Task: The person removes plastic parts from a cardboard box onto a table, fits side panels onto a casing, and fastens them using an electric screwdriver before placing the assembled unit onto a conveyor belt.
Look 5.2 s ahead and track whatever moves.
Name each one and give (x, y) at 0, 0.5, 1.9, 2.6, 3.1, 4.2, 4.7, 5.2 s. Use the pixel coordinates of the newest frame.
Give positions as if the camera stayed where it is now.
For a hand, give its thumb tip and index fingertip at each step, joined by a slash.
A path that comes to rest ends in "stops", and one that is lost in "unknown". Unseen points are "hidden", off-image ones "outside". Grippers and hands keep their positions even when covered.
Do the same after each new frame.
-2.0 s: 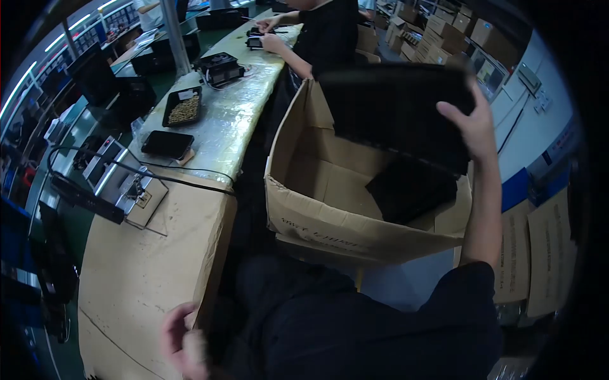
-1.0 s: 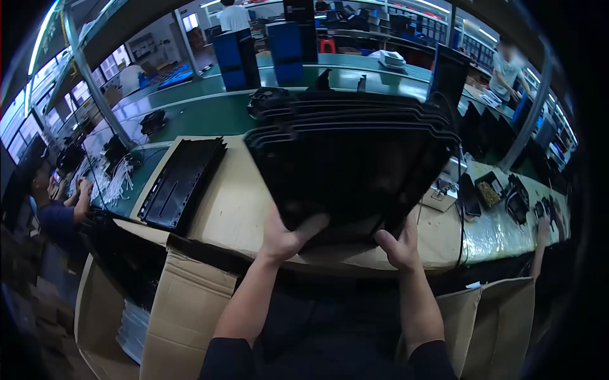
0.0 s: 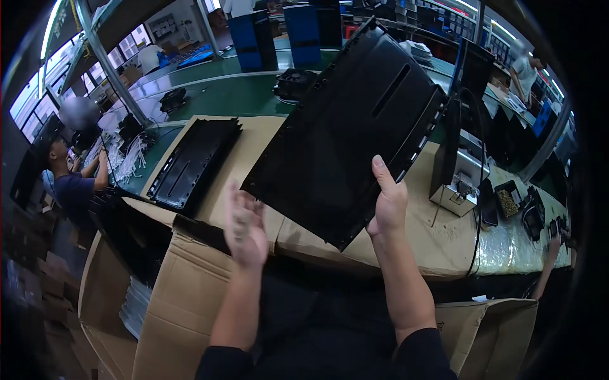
stack of wide black plastic panels: (347, 138) (204, 130) hidden hidden hidden (193, 153) stops
stack of wide black plastic panels: outside outside outside outside outside (356, 116) (375, 156) (363, 156)
left hand: (241, 207)/(234, 174) (164, 170)/(171, 165) (360, 217)/(357, 193) (418, 246)/(420, 231) (404, 247)/(407, 232) (334, 153)/(332, 138) (325, 207)/(311, 162) (321, 204)/(322, 186)
right hand: (375, 157)/(369, 151) (299, 177)/(296, 160) (429, 163)/(434, 162) unknown

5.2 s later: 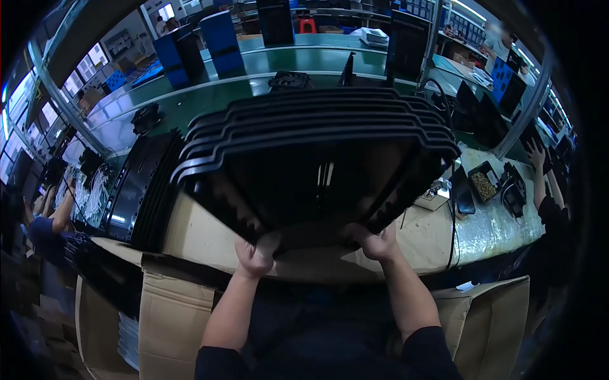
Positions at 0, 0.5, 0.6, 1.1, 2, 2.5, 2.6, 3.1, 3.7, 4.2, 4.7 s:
stack of wide black plastic panels: (314, 166) (268, 146) (233, 154) (114, 169) (140, 179) stops
wide black slotted casing panel: hidden hidden hidden hidden (116, 177) (117, 165) (115, 163) (236, 182) (326, 215) (330, 211) (331, 211)
stack of narrow black vented panels: (105, 274) (105, 274) (105, 274) (105, 274) (105, 274) (105, 274) (105, 274) (105, 274) (105, 274) (90, 261) (46, 277)
left hand: (272, 231)/(269, 212) (181, 262)/(176, 213) (192, 254)/(182, 224) (78, 215)/(82, 209) (92, 224)/(85, 222) (102, 211)/(96, 207) (97, 202)/(88, 197) (283, 239)/(283, 219) (105, 246)/(81, 247) (98, 265)/(79, 277) (55, 274)/(38, 295)
right hand: (344, 227)/(349, 215) (292, 149)/(273, 152) (252, 152)/(241, 156) (268, 198)/(266, 183) (280, 206)/(277, 194) (280, 207)/(277, 196) (280, 207)/(277, 196) (345, 135)/(347, 123) (331, 187)/(332, 166) (335, 179)/(336, 162) (336, 169)/(337, 155)

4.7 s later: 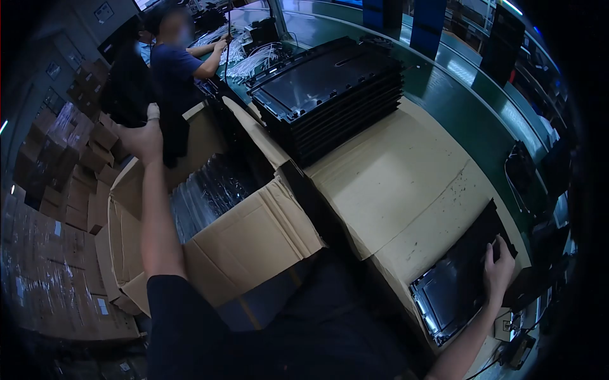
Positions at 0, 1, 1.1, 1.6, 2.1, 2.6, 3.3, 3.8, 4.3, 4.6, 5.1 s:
wide black slotted casing panel: (462, 274) (472, 261) (472, 261) (472, 261) (472, 261) (468, 271) (466, 267) (468, 267) (472, 260) stops
stack of narrow black vented panels: (141, 100) (417, 162) (413, 156) (405, 153) (402, 153) stops
narrow black vented side panel: hidden hidden hidden (412, 140) (452, 171) (502, 306) (495, 295) (506, 287) stops
left hand: (155, 103)/(113, 111) (369, 129)/(376, 109) (377, 142)/(370, 115) (385, 161)/(370, 129) (457, 193)/(455, 199) (437, 336)/(455, 323) (444, 334)/(452, 323) (441, 335)/(447, 323) (445, 332)/(449, 321) (442, 328)/(446, 321) (451, 327)/(456, 317)
right hand: (491, 246)/(498, 236) (423, 171)/(421, 168) (414, 161)/(414, 158) (410, 209)/(420, 192) (418, 257)/(465, 224) (470, 337)/(490, 340) (464, 324)/(486, 320) (553, 260)/(555, 263) unknown

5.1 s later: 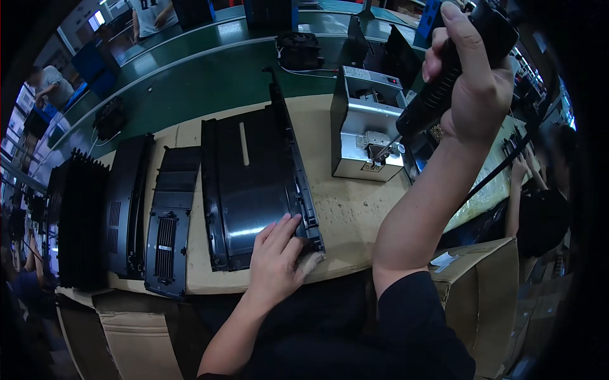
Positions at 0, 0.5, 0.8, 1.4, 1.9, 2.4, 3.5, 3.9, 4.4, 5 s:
narrow black vented side panel: (172, 220) (172, 220) (172, 220) (172, 220) (172, 220) (172, 220) (177, 218) (177, 218) (190, 179) (203, 177)
black electric screwdriver: (452, 74) (476, 129) (319, 90) (285, 83) (308, 88) (454, 104) (453, 71) (450, 70) (463, 108) (151, 127)
left hand: (312, 256)/(299, 248) (313, 240)/(302, 229) (313, 241)/(304, 228) (311, 239)/(304, 228) (313, 238)/(305, 225) (163, 302)/(170, 306) (183, 295)/(172, 274) (182, 287)/(172, 268) (198, 239)/(202, 236) (214, 239)/(191, 219)
right hand: (455, 23)/(447, 22) (527, 47)/(483, 22) (312, 25)/(306, 19) (225, 56)/(240, 54) (300, 32)/(279, 46) (540, 81)/(496, 44) (459, 25)/(448, 23) (454, 20)/(448, 19) (460, 43)/(448, 30) (183, 77)/(97, 22)

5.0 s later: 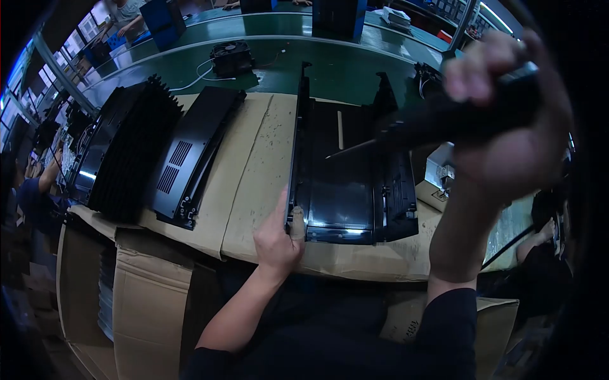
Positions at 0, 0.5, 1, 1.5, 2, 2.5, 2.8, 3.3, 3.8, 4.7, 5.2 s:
wide black slotted casing panel: (338, 171) (338, 171) (338, 171) (342, 183) (360, 157) (379, 73) stops
narrow black vented side panel: (396, 166) (396, 166) (396, 166) (391, 164) (407, 151) (403, 65) stops
narrow black vented side panel: (299, 152) (296, 173) (296, 177) (297, 172) (316, 128) (348, 57) stops
black electric screwdriver: (462, 112) (320, 56) (304, 63) (303, 65) (543, 178) (543, 171) (522, 164) (534, 177) (538, 155) (512, 173) (510, 167)
wide black slotted casing panel: hidden hidden hidden hidden hidden hidden (101, 129) (94, 120) (309, 168) (322, 192) (322, 192)
narrow black vented side panel: hidden hidden hidden hidden hidden hidden (193, 148) (193, 148) (193, 148) (197, 140) (187, 122)
left hand: (299, 212)/(286, 185) (299, 212)/(289, 185) (299, 213)/(288, 187) (298, 216)/(290, 195) (296, 194)/(284, 210) (326, 143)/(312, 124) (127, 165)/(104, 153) (71, 169)/(65, 168) (323, 234)/(320, 227) (194, 185)/(168, 154) (176, 159)/(175, 143)
right hand: (503, 117)/(475, 35) (251, 82)/(277, 78) (247, 69)/(268, 73) (248, 77)/(265, 73) unknown

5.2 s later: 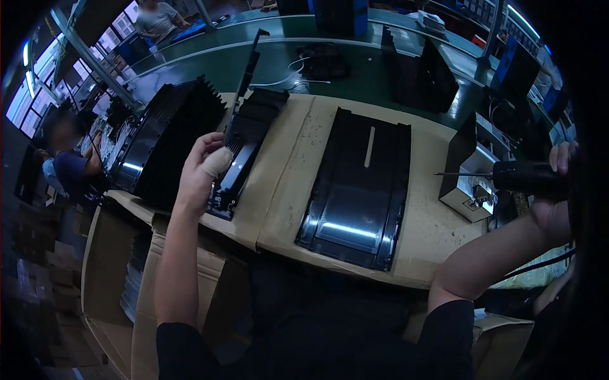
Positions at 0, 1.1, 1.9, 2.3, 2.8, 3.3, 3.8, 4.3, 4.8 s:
black electric screwdriver: (535, 178) (355, 89) (313, 86) (316, 94) (559, 172) (551, 159) (545, 154) (551, 160) (551, 189)
narrow black vented side panel: (234, 119) (311, 160) (309, 189) (312, 187) (315, 161) stops
narrow black vented side panel: (252, 142) (252, 142) (252, 142) (252, 142) (242, 144) (218, 132) (273, 163) (251, 159) (392, 183)
left hand: (224, 153)/(222, 138) (305, 218)/(300, 195) (311, 221)/(302, 196) (312, 223)/(301, 199) (219, 202)/(214, 194) (152, 172)/(157, 160) (220, 228)/(226, 212) (216, 221)/(225, 201) (385, 275)/(383, 239)

